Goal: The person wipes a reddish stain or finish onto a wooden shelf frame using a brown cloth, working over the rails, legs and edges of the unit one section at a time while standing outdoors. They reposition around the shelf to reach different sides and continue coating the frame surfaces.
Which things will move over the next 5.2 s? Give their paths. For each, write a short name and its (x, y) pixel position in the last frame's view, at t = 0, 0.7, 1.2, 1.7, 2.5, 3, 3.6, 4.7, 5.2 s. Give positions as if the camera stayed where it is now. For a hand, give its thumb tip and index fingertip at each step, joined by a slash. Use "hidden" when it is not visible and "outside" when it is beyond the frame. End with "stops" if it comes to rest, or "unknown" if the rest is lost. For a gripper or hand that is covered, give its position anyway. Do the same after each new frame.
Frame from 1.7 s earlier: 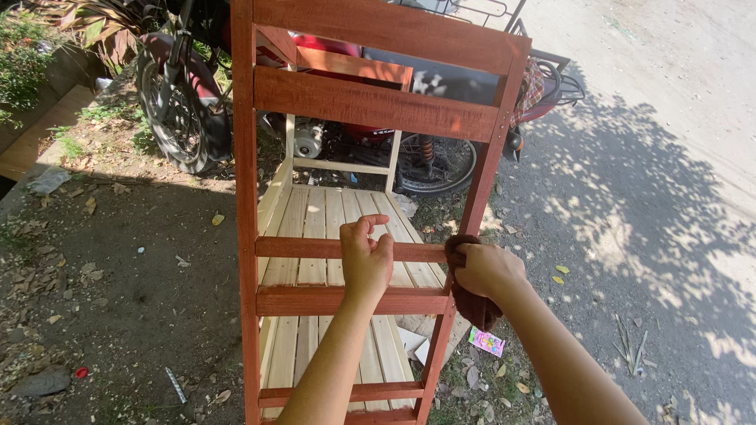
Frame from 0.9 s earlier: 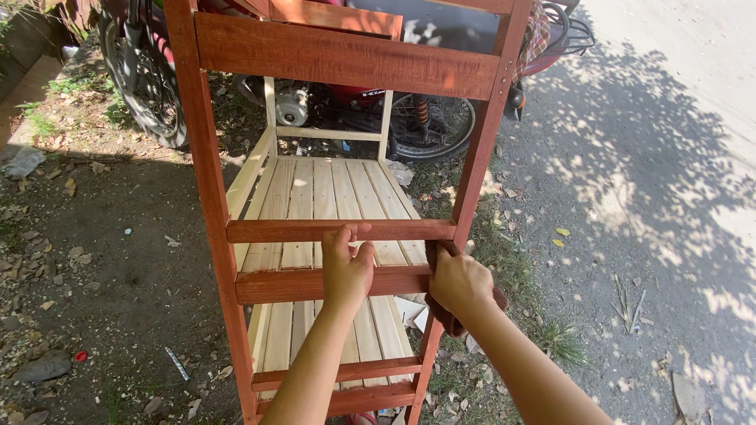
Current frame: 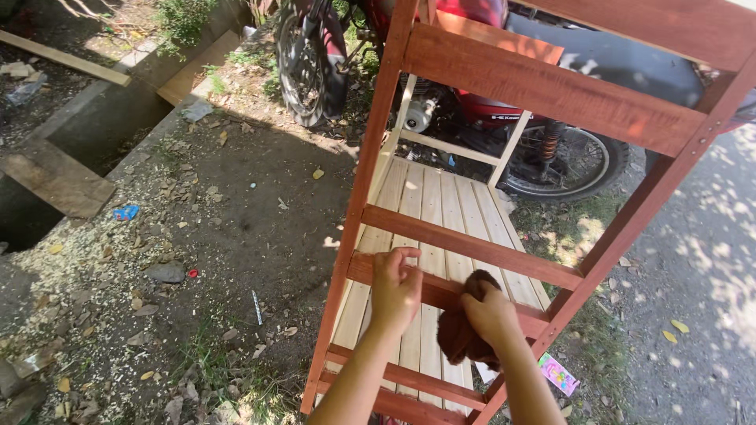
brown cloth: (468, 321) (350, 273) (352, 291) (350, 295) (351, 285) (372, 245) (479, 272) (598, 362) (647, 334)
left hand: (414, 273)/(416, 258) (300, 266)/(287, 245) (319, 259)/(308, 236) (320, 259)/(313, 239) (308, 261)/(300, 241) (323, 255)/(318, 237) (370, 233)/(373, 211) (508, 277)/(510, 261) (622, 350)/(586, 313)
right hand: (466, 299)/(478, 286) (365, 253)/(359, 234) (361, 256)/(362, 227) (355, 264)/(362, 229) (358, 262)/(352, 249) (380, 233)/(391, 195) (470, 259)/(479, 236) (608, 365)/(630, 324) (669, 361)/(693, 315)

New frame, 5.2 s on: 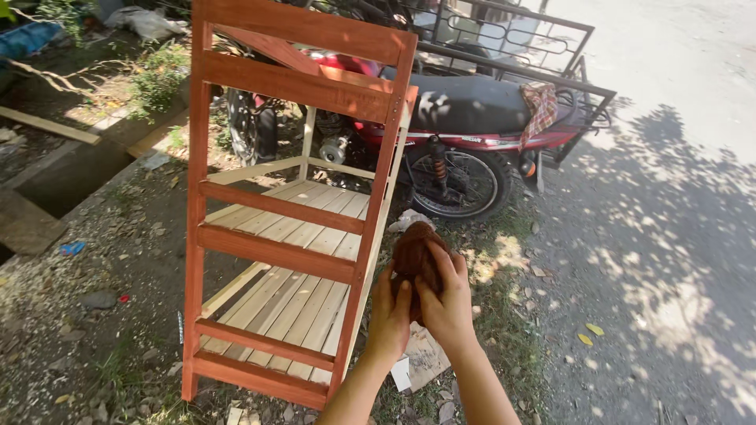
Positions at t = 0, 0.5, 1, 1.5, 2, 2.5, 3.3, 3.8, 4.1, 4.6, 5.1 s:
brown cloth: (417, 267) (362, 278) (356, 257) (313, 248) (352, 279) (447, 185) (388, 141) (340, 113) (394, 129) (301, 96) (401, 125)
left hand: (403, 284)/(391, 264) (329, 274)/(338, 268) (304, 266)/(305, 256) (268, 258)/(269, 248) (330, 237)/(324, 225) (413, 182)/(416, 187) (352, 175)/(344, 175) (326, 158)/(316, 152) (326, 159)/(320, 153) (304, 181)/(299, 173) (326, 164)/(323, 159)
right hand: (422, 281)/(432, 242) (367, 274)/(374, 243) (355, 228)/(357, 227) (313, 228)/(323, 219) (354, 259)/(357, 233) (452, 181)/(462, 130) (390, 153)/(391, 113) (351, 135)/(329, 119) (405, 155)/(384, 136) (280, 112)/(270, 107) (406, 154)/(393, 133)

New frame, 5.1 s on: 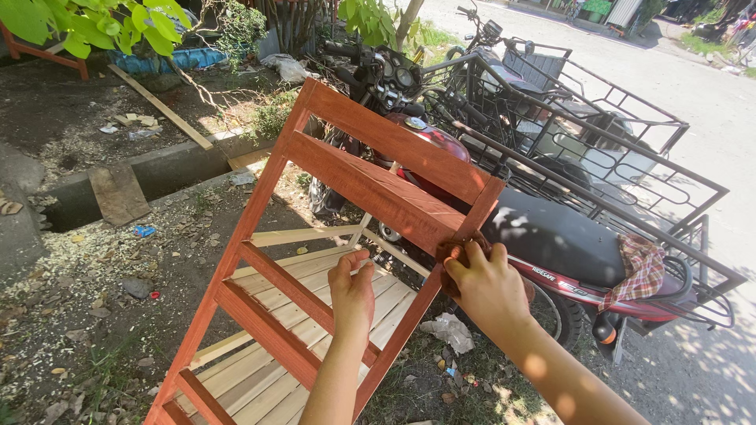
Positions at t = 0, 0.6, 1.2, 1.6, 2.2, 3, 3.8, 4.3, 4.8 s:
brown cloth: (461, 256) (446, 245) (387, 321) (467, 222) (439, 253) (476, 197) (436, 250) (424, 278) (375, 385)
left hand: (367, 266)/(367, 258) (363, 276)/(359, 265) (343, 306)/(340, 296) (341, 340)/(339, 328) (385, 313)/(380, 303) (417, 268)/(411, 255) (377, 297)/(374, 285) (368, 316)/(368, 307) (351, 340)/(351, 331)
right hand: (457, 290)/(449, 262) (434, 282)/(432, 246) (401, 348)/(383, 322) (453, 224)/(478, 206) (440, 240)/(455, 221) (466, 183)/(476, 176) (434, 235)/(442, 230) (421, 267)/(431, 255) (368, 368)/(381, 350)

